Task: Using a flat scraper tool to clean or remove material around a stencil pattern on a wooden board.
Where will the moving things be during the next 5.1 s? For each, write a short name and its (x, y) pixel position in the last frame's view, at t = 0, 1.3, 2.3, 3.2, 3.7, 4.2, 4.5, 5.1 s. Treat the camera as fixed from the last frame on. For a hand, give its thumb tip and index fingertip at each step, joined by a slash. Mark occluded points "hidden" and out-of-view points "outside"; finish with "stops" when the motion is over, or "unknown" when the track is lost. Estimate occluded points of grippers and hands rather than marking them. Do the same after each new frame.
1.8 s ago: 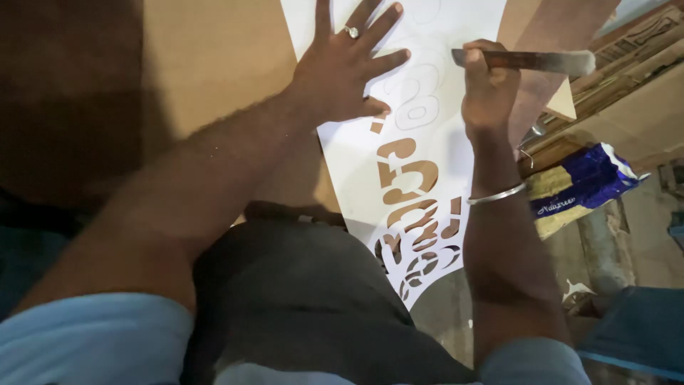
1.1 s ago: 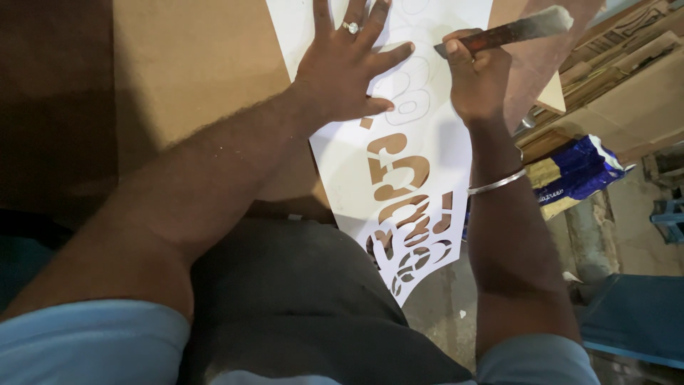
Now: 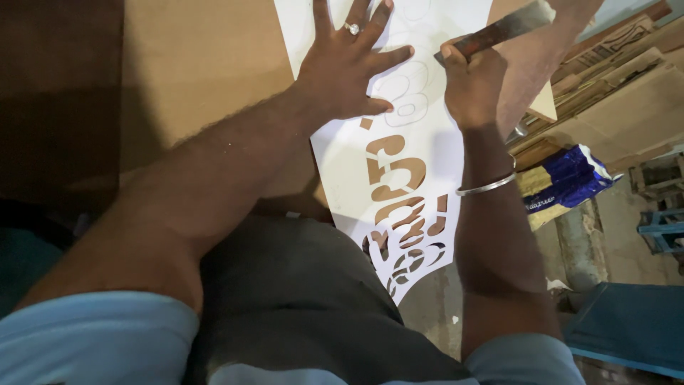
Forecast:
flat metal scraper blade: (495, 34) (497, 55) (492, 73) (505, 41) (499, 40) (500, 25) (502, 26) (502, 37)
right hand: (444, 49)/(446, 51) (447, 62)/(443, 64) (443, 74)/(441, 76) (453, 46)/(447, 46) (447, 43)/(445, 46) (446, 41)/(446, 42) (446, 40)/(446, 43) (448, 49)/(447, 50)

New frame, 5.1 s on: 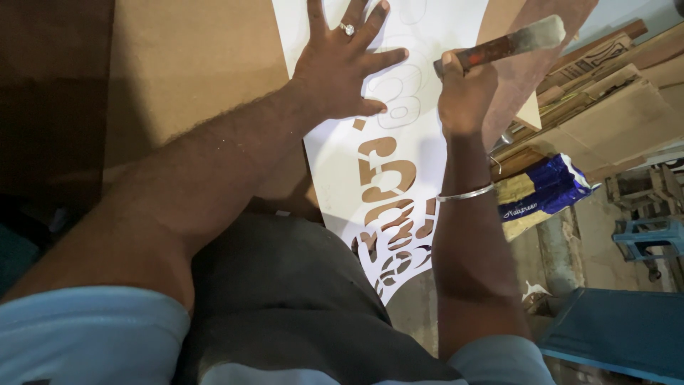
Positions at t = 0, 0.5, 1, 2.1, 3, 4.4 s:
flat metal scraper blade: (499, 48) (497, 62) (493, 74) (483, 93) (482, 106) (476, 123)
left hand: (381, 112)/(403, 51) (380, 110)/(403, 49) (380, 109)/(402, 48) (380, 111)/(403, 49) (421, 64)/(422, 65) (429, 65)/(426, 60)
right hand: (447, 56)/(446, 56) (446, 65)/(445, 65) (443, 71)/(446, 74) (441, 83)/(444, 82) (441, 83)/(437, 81) (443, 95)/(443, 88)

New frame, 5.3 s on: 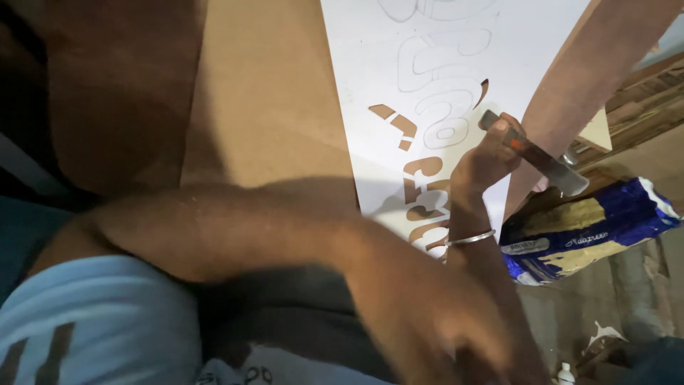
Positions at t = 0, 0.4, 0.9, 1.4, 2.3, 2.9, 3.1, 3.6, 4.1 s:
flat metal scraper blade: (533, 154) (531, 151) (533, 157) (539, 154) (562, 68) (546, 63) stops
left hand: outside outside (445, 173)/(458, 141) (442, 129)/(465, 85) stops
right hand: (502, 123)/(495, 119) (499, 118)/(490, 121) (502, 125)/(502, 121) (504, 123)/(504, 119) (502, 70)/(502, 71) (500, 72)/(498, 74) (497, 72)/(499, 75) (495, 72)/(499, 75) (497, 75)/(495, 79)

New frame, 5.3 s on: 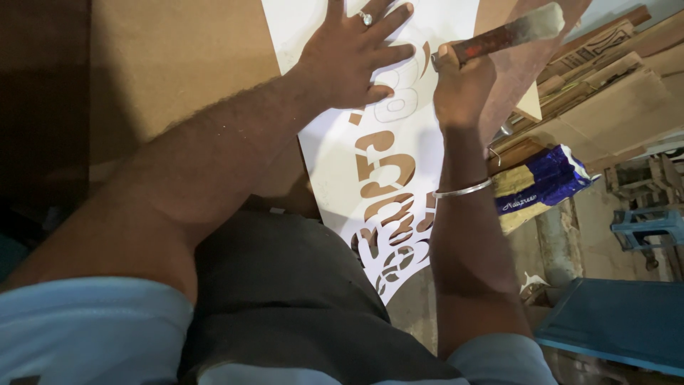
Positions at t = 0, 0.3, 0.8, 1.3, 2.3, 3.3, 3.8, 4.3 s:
flat metal scraper blade: (497, 40) (496, 45) (495, 54) (490, 63) (481, 80) (477, 88) (470, 111) (465, 105)
left hand: (385, 95)/(407, 47) (385, 96)/(407, 48) (386, 97)/(407, 49) (384, 96)/(404, 47) (383, 95)/(402, 47) (383, 93)/(403, 44) (394, 91)/(408, 55) (400, 68)/(397, 69)
right hand: (442, 49)/(440, 53) (441, 54)/(442, 55) (443, 58)/(446, 58) (439, 63)/(434, 72) (434, 73)/(440, 72) (433, 80)/(438, 76) (439, 79)/(430, 83) (431, 73)/(425, 73)

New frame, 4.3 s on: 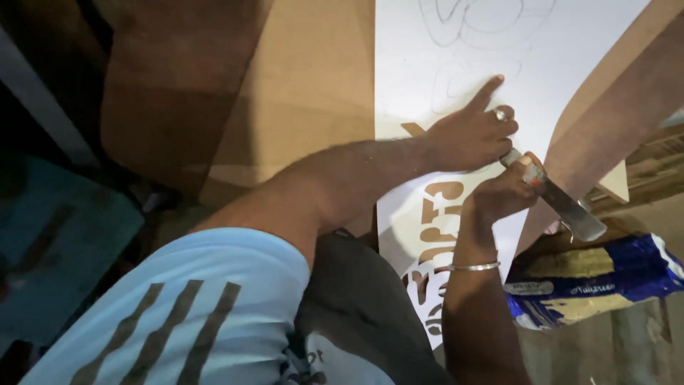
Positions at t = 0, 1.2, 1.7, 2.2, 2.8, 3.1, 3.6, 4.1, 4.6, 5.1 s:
flat metal scraper blade: (553, 195) (556, 207) (552, 207) (552, 210) (587, 235) (597, 235) (592, 225) stops
left hand: (499, 145)/(495, 145) (472, 172)/(488, 166) (480, 179)/(506, 152) (482, 163)/(483, 153) (467, 160)/(490, 138) (483, 179)/(502, 145) (543, 187)/(502, 134) (514, 205)/(507, 136) (519, 209)/(509, 140) (533, 176)/(503, 142)
right hand: (527, 158)/(519, 155) (531, 169)/(523, 171) (529, 170)/(525, 167) (533, 172)/(528, 170) (555, 215)/(548, 209) (558, 213)/(553, 206) (552, 201)/(536, 198) (556, 203)/(542, 198) (555, 206)/(549, 198) (553, 204)/(541, 198)

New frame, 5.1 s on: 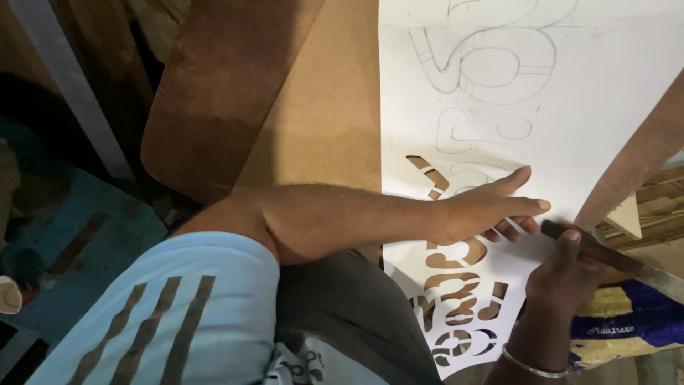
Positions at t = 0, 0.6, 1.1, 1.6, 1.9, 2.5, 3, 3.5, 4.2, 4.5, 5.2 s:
flat metal scraper blade: (617, 260) (615, 262) (614, 227) (614, 177) (611, 178) (610, 160) (606, 197) (603, 196) (603, 192) (601, 192) (590, 221)
left hand: (546, 204)/(519, 169) (477, 192)/(517, 166) (491, 193)/(527, 161) (490, 195)/(528, 162) (492, 194)/(527, 161) (491, 192)/(526, 161) (490, 192)/(522, 160) (489, 191)/(520, 159) (490, 190)/(519, 158) (489, 190)/(519, 159) (486, 177)/(511, 144)
right hand: (571, 234)/(560, 227) (563, 235)/(546, 234) (570, 199)/(568, 197) (559, 165)/(551, 169) (555, 166)/(548, 168) (552, 160)/(552, 173) (559, 171)/(553, 170) (557, 169)/(550, 169) (556, 169)/(548, 167) (554, 173)/(546, 172) (554, 189)/(554, 179)

